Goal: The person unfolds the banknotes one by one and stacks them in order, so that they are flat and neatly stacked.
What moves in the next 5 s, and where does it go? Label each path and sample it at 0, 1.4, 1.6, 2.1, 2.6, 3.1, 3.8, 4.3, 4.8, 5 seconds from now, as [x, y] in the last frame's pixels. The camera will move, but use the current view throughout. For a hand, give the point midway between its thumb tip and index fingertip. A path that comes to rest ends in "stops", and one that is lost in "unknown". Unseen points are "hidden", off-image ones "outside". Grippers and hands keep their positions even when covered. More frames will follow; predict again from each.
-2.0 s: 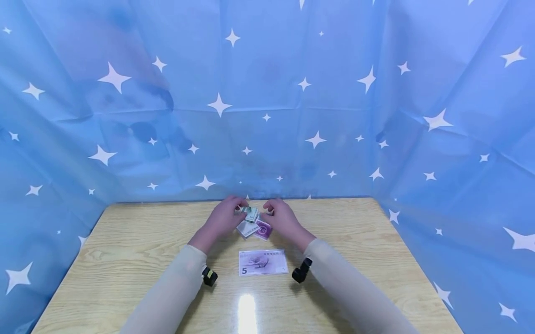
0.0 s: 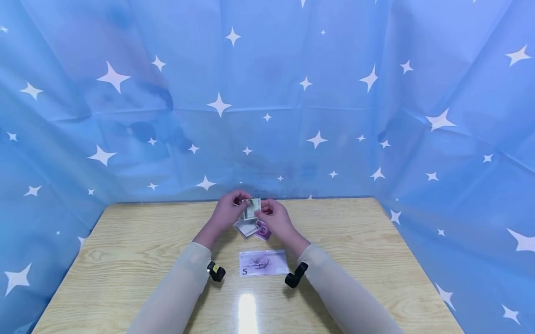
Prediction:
pale green banknote: [252, 209] [260, 217] [259, 219] [259, 222] [260, 223] [261, 222] [261, 223] [262, 229] [264, 236] [263, 239]
left hand: [257, 201] [263, 217] [264, 211] [267, 215] [267, 215] [264, 217] [258, 218] [256, 223] [255, 231] [256, 234]
right hand: [263, 210] [271, 208] [270, 211] [271, 213] [271, 213] [275, 211] [283, 213] [285, 218] [286, 227] [286, 231]

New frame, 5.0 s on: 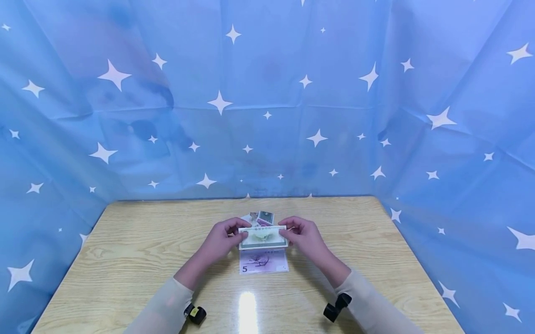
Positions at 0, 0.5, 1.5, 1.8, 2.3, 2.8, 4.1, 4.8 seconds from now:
pale green banknote: [263, 238] [263, 248] [263, 259] stops
left hand: [256, 232] [257, 243] [257, 254] [257, 255] [257, 256] [256, 258] [251, 222] [255, 220]
right hand: [286, 229] [287, 239] [284, 252] [283, 253] [283, 254] [284, 254] [274, 233] [260, 229]

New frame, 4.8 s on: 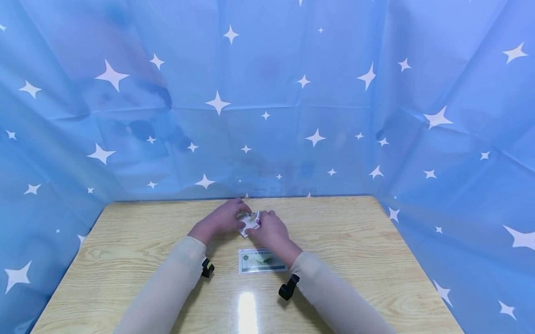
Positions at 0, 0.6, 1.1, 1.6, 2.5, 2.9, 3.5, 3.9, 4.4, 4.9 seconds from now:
left hand: [254, 220] [255, 222] [253, 219] [253, 216] [251, 209] [252, 218] [259, 229] [261, 227] [263, 220] [263, 220]
right hand: [258, 229] [259, 231] [261, 226] [261, 224] [261, 224] [268, 218] [269, 214] [269, 216] stops

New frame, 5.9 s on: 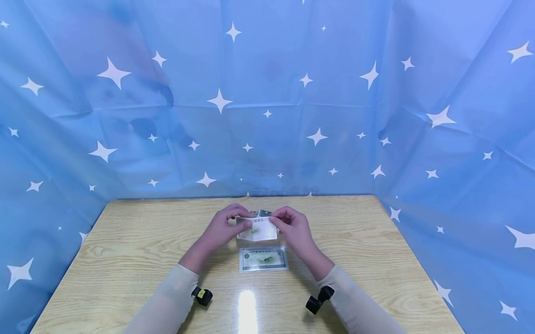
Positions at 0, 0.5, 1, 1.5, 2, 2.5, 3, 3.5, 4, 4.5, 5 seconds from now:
white banknote: [257, 229] [258, 231] [258, 236] [259, 239] [263, 249] [263, 256] stops
left hand: [260, 221] [255, 221] [253, 225] [255, 230] [258, 240] [258, 247] [259, 248] [259, 251] [258, 251] [258, 250] [260, 237]
right hand: [277, 218] [282, 220] [281, 225] [283, 228] [285, 238] [284, 246] [283, 248] [283, 250] [283, 249] [283, 249] [282, 239]

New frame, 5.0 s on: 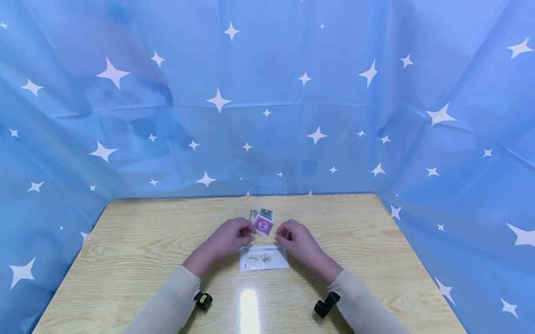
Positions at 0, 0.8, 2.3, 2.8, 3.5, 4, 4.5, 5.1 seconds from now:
left hand: [260, 236] [269, 222] [267, 217] [263, 218] [261, 216] [265, 226] [265, 223] [261, 216]
right hand: [282, 238] [274, 228] [276, 222] [274, 222] [275, 224] [275, 219] [271, 223] [268, 233]

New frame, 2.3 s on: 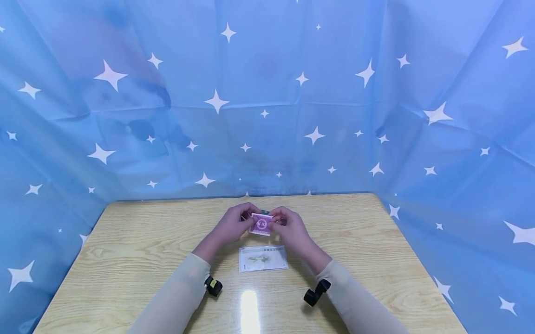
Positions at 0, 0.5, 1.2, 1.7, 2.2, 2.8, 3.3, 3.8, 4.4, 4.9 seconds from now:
left hand: [265, 218] [262, 219] [260, 216] [264, 227] [264, 223] [260, 216] [259, 219] [261, 231] [267, 226] [266, 226]
right hand: [275, 222] [273, 222] [273, 224] [274, 219] [269, 223] [267, 233] [272, 228] [275, 222] [270, 227] [271, 227]

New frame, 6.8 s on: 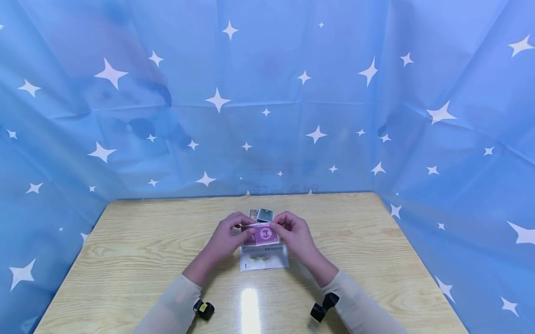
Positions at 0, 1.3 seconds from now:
magenta banknote: [262, 234] [264, 249]
left hand: [262, 229] [259, 242]
right hand: [279, 225] [284, 239]

